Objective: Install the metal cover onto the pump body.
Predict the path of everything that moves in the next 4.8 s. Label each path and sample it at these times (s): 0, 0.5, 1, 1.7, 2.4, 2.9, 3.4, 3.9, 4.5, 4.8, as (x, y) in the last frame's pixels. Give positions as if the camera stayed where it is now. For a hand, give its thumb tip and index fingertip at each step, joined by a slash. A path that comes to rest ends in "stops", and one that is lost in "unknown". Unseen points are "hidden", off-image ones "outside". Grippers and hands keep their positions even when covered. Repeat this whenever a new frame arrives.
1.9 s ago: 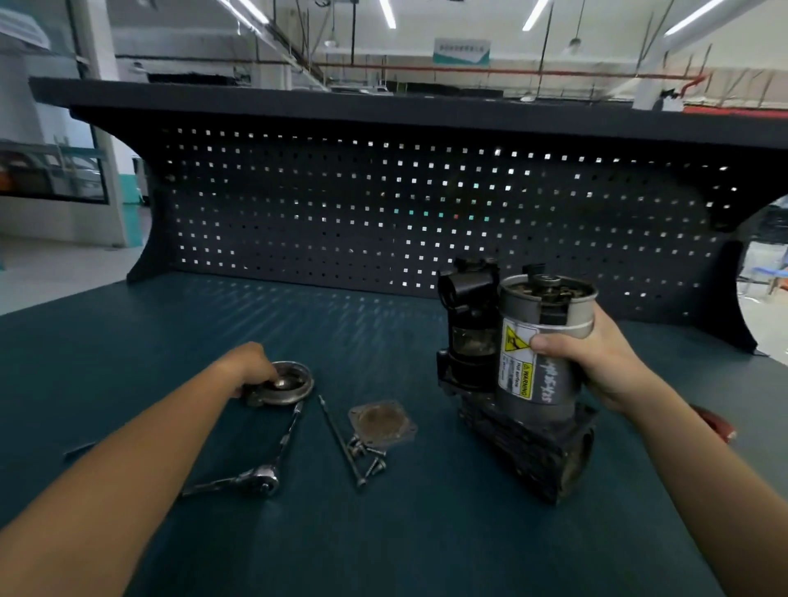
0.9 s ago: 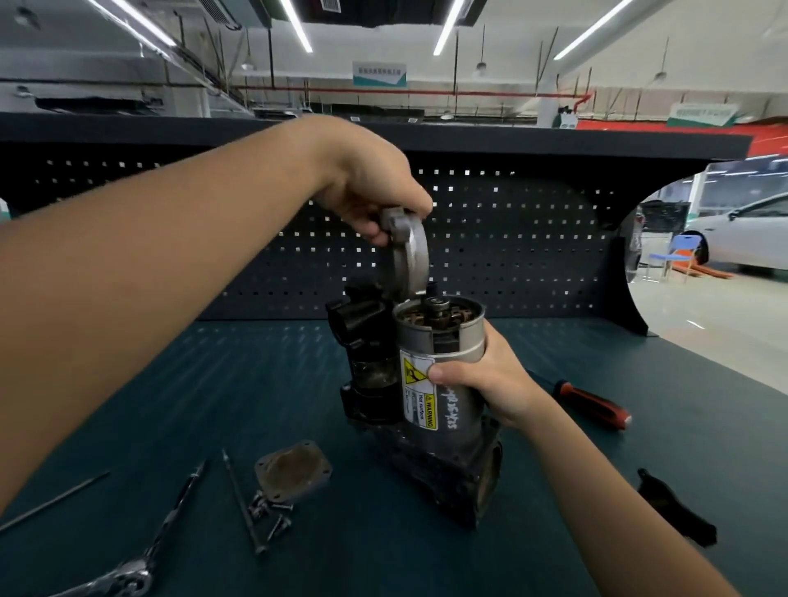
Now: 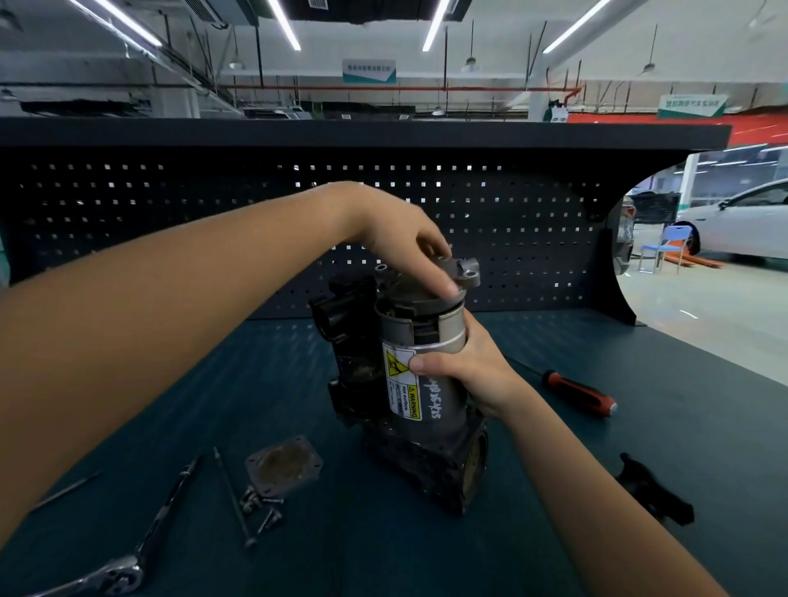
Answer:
round metal cover: (426, 281) (422, 274) (436, 284) (442, 293) (439, 298) (427, 297) (403, 292) (400, 300) stops
pump body with warning label: (409, 391) (408, 392) (410, 393) (411, 394) (414, 400) (409, 398) (398, 394) (393, 393) (394, 396) (389, 398)
long thin bolt: (62, 492) (62, 492) (62, 492) (62, 492) (62, 492) (62, 492) (62, 492) (62, 492) (62, 492) (4, 530)
left hand: (471, 290)/(455, 265) (454, 265)/(430, 266) (469, 291)/(435, 279) (449, 273)/(458, 259) (454, 265)/(466, 258) (401, 289)/(424, 273) (358, 245)/(365, 228) (319, 288)/(332, 267) outside/(3, 491) outside
right hand: (410, 372)/(409, 314) (410, 373)/(411, 315) (410, 372)/(410, 317) (408, 369)/(413, 309) (389, 368)/(450, 254) (387, 365)/(429, 284) (379, 349)/(423, 296) (375, 354)/(393, 284) (369, 350)/(405, 288) (357, 354)/(401, 288)

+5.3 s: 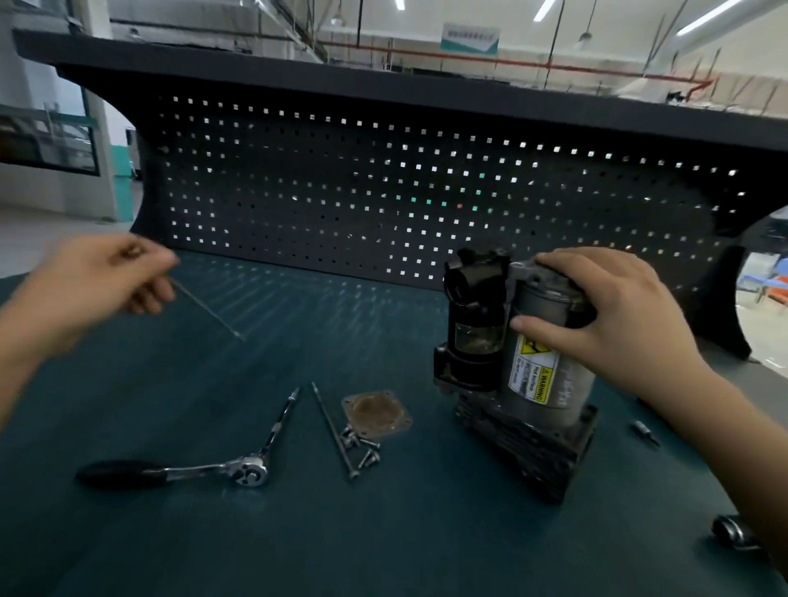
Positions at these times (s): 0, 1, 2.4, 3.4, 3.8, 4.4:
round metal cover: (547, 278) (535, 281) (539, 272) (538, 263) (539, 265) (553, 263)
pump body with warning label: (517, 372) (507, 369) (508, 365) (508, 352) stops
long thin bolt: (195, 299) (521, 165) (508, 324) (502, 323) stops
left hand: (166, 252)/(170, 265) (551, 22)/(540, 89) (542, 243)/(526, 234) (490, 388)/(498, 387) (491, 389)/(496, 386) (484, 399)/(489, 370)
right hand: (515, 323)/(541, 264) (519, 325)/(541, 264) (517, 319)/(541, 260) (563, 281)/(538, 251) (554, 265)/(536, 257) (570, 223)/(542, 261)

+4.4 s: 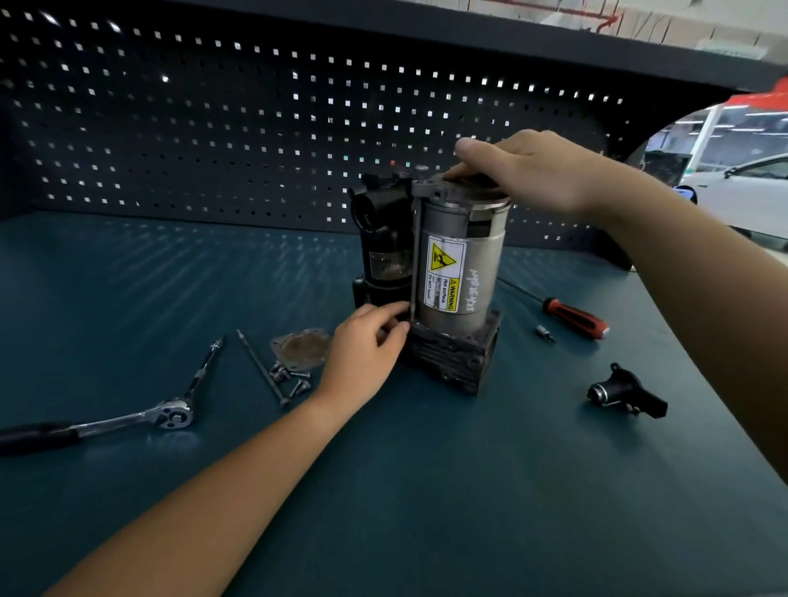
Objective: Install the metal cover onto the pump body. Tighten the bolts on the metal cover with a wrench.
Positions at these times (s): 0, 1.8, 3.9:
round metal cover: (464, 193) (443, 211) (460, 217)
pump body with warning label: (431, 281) (426, 299) (424, 304)
long thin bolt: (415, 252) (424, 236) (424, 236)
ratchet wrench with extension: (166, 415) (134, 35) hidden
left hand: (401, 318)/(404, 292) (136, 24)/(143, 18) unknown
right hand: (453, 133)/(437, 179) (414, 174)/(404, 171) unknown

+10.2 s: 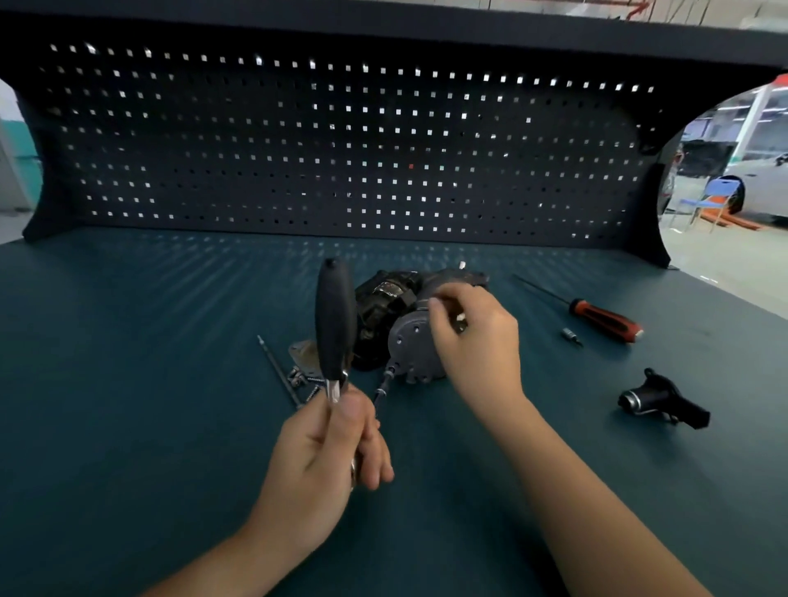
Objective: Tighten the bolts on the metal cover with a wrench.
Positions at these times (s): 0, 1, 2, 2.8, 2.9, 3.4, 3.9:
ratchet wrench with extension: (339, 394) (393, 481) (307, 495) (311, 496) (309, 423) (311, 499) (321, 494)
left hand: (366, 396)/(368, 442) (384, 496)/(353, 519) (277, 404)/(272, 386) (252, 345)/(259, 364) (398, 401)/(408, 389) (158, 384)/(199, 402) (331, 386)/(343, 397)
right hand: (431, 300)/(430, 297) (374, 377)/(387, 387) (362, 378)/(388, 412) (358, 445)/(347, 443) (350, 436)/(324, 428) (358, 415)/(359, 431) (364, 438)/(364, 438)

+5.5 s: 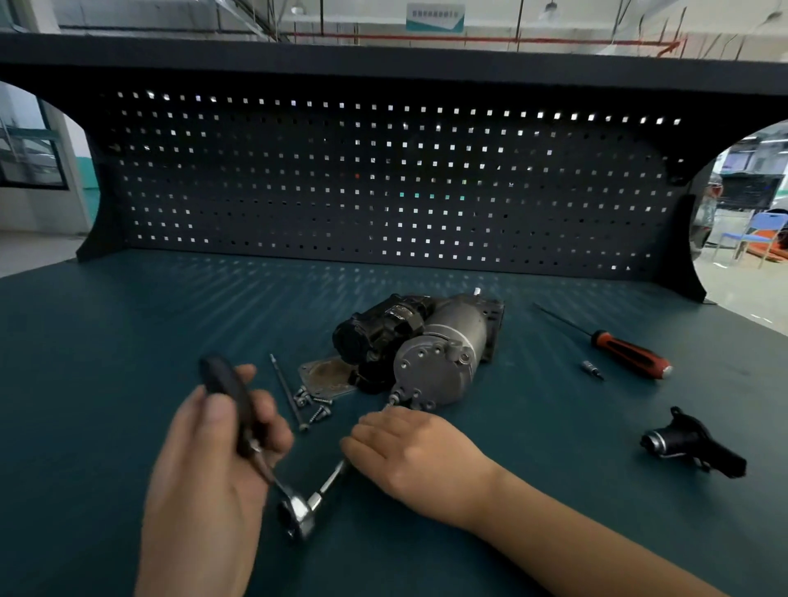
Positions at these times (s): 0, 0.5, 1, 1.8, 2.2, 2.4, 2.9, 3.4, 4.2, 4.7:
ratchet wrench with extension: (292, 511) (288, 513) (299, 514) (303, 513) (321, 403) (290, 475) (420, 450) (288, 451) (403, 526) (340, 431)
left hand: (212, 376)/(258, 377) (168, 404)/(193, 402) (211, 380)/(227, 393) (187, 391)/(217, 384) (333, 392)/(351, 384) (171, 362)/(196, 384) (451, 459)/(428, 411) (324, 448)/(339, 449) (402, 486)/(420, 430) (353, 427)/(365, 402)
right hand: (358, 449)/(348, 459) (363, 451)/(350, 466) (358, 453)/(345, 473) (364, 437)/(358, 449) (379, 438)/(365, 444) (381, 439)/(373, 448) (362, 405)/(388, 433) (371, 399)/(359, 408) (348, 388)/(354, 429) (365, 397)/(355, 427)

